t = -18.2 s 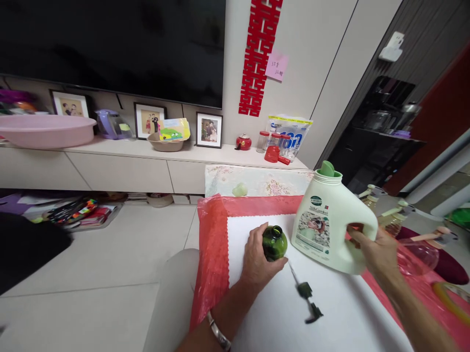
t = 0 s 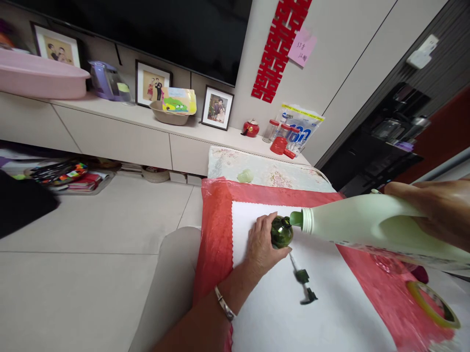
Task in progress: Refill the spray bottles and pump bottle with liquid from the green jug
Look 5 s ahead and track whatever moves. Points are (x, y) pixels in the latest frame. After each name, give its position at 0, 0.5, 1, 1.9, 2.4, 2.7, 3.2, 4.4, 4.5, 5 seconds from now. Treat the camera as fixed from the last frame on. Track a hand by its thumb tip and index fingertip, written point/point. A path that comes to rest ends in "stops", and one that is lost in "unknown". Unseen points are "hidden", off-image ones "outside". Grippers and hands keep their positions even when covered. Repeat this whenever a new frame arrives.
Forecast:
dark green pump head with tube: (304, 282) (304, 282) (304, 282) (304, 282) (306, 278) (344, 274) (348, 245) (294, 214) stops
pale green detergent jug: hidden hidden (351, 215) (315, 190) stops

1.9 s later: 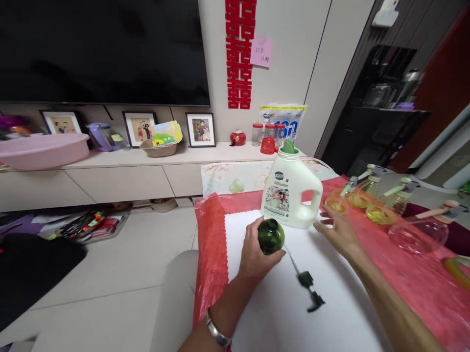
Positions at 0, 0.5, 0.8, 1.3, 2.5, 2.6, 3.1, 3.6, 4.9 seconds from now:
dark green pump head with tube: (308, 285) (310, 281) (337, 271) (324, 240) (274, 216) stops
right hand: (313, 218)/(317, 211) (305, 278)/(306, 269) (332, 276)/(333, 258) (328, 247)/(319, 229) (272, 223)/(267, 214) (273, 224)/(269, 215) (273, 228)/(270, 217) (272, 228)/(270, 216) (273, 227)/(274, 203)

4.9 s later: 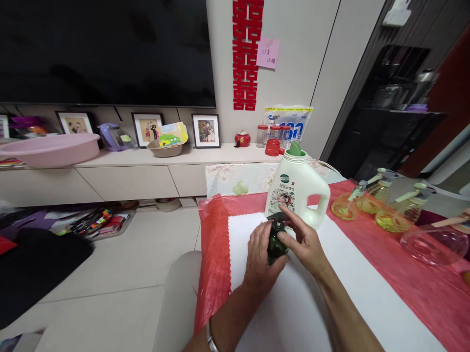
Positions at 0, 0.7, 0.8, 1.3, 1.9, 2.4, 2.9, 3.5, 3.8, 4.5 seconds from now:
round dark green bottle: (277, 245) (277, 245) (277, 245) (276, 244) (277, 244) (276, 245) (276, 244) (272, 243) (273, 243) (355, 234)
dark green pump head with tube: (278, 222) (279, 220) (279, 220) (281, 219) (283, 222) (283, 223) (283, 223) (279, 221) (281, 221) (384, 211)
left hand: (286, 253)/(272, 222) (286, 253)/(271, 221) (286, 253)/(270, 221) (285, 253)/(270, 220) (284, 255)/(268, 220) (284, 255)/(268, 220) (283, 255)/(269, 220) (281, 259)/(259, 220) (281, 254)/(259, 219) (281, 257)/(269, 225)
right hand: (278, 231)/(279, 207) (278, 232)/(284, 202) (279, 233)/(285, 201) (279, 232)/(285, 199) (280, 232)/(294, 198) (277, 234)/(292, 197) (278, 233)/(289, 197) (273, 230)/(273, 209) (269, 229)/(276, 221) (362, 212)/(368, 210)

